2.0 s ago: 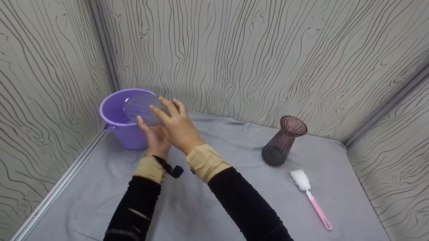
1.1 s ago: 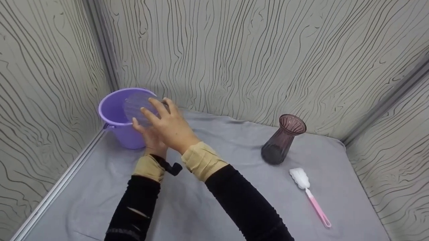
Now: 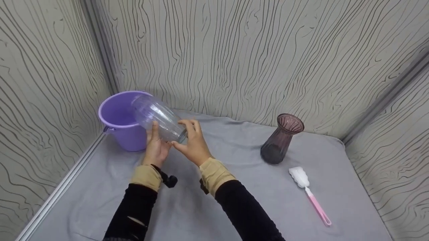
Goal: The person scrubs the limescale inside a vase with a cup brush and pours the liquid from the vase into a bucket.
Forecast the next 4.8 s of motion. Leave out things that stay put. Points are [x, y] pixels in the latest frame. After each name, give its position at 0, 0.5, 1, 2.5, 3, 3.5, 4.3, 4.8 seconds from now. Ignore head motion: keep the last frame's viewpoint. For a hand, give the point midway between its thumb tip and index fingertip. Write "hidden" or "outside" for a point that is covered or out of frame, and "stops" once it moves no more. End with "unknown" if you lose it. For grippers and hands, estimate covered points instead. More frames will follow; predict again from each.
clear blue-gray glass vase: [158, 119] [168, 122] [184, 122] [216, 127] [218, 128] [221, 131] stops
left hand: [161, 124] [165, 126] [184, 129] [217, 136] stops
right hand: [181, 138] [188, 143] [203, 145] [225, 131] [226, 133] [230, 136] stops

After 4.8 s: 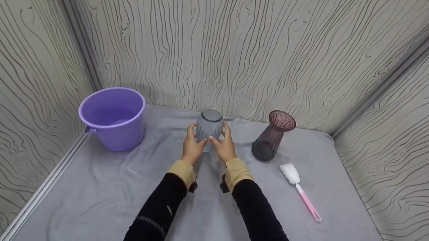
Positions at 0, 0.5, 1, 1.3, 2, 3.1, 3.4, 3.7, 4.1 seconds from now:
purple ribbed glass vase: [272, 137] [272, 137] [272, 137] [272, 137] [272, 137] [272, 139] [267, 145] [259, 149] [254, 150]
left hand: [207, 137] [207, 138] [212, 141] [221, 148] [243, 162] [255, 163] [255, 163] [253, 162] [250, 161]
right hand: [223, 135] [224, 138] [229, 139] [241, 144] [284, 142] [280, 135] [274, 138] [268, 140] [260, 142]

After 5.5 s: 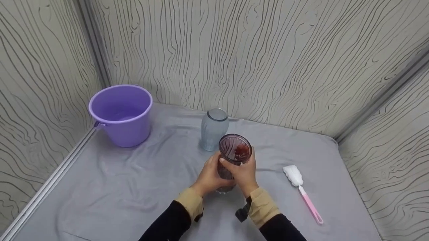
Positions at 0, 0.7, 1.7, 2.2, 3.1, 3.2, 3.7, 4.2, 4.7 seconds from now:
purple ribbed glass vase: [232, 165] [226, 171] stops
left hand: [237, 171] [232, 177] [230, 177] stops
right hand: [235, 156] [230, 164] [226, 166] [232, 176] [254, 203] [264, 201] [289, 196] [307, 198] [312, 213]

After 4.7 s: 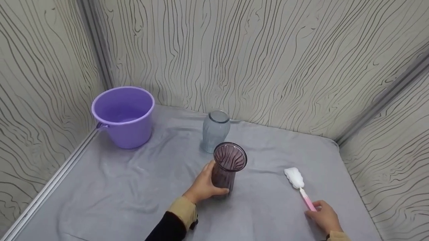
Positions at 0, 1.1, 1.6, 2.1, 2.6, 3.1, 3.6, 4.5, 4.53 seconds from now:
pink-handled white sponge cup brush: [304, 194] [310, 188] [309, 180] [304, 175] [296, 172] [287, 170] [286, 162] [253, 158] [252, 158]
right hand: [313, 215] [325, 200] [328, 186] [319, 179] [306, 175] [293, 172] [294, 164] [286, 172] [284, 172]

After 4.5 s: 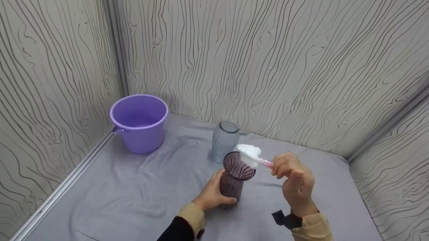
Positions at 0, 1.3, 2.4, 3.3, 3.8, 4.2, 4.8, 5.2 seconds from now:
pink-handled white sponge cup brush: [263, 162] [247, 171] [233, 173] [233, 176] [232, 179] stops
right hand: [293, 181] [258, 163] [239, 169] [240, 174] [239, 175] stops

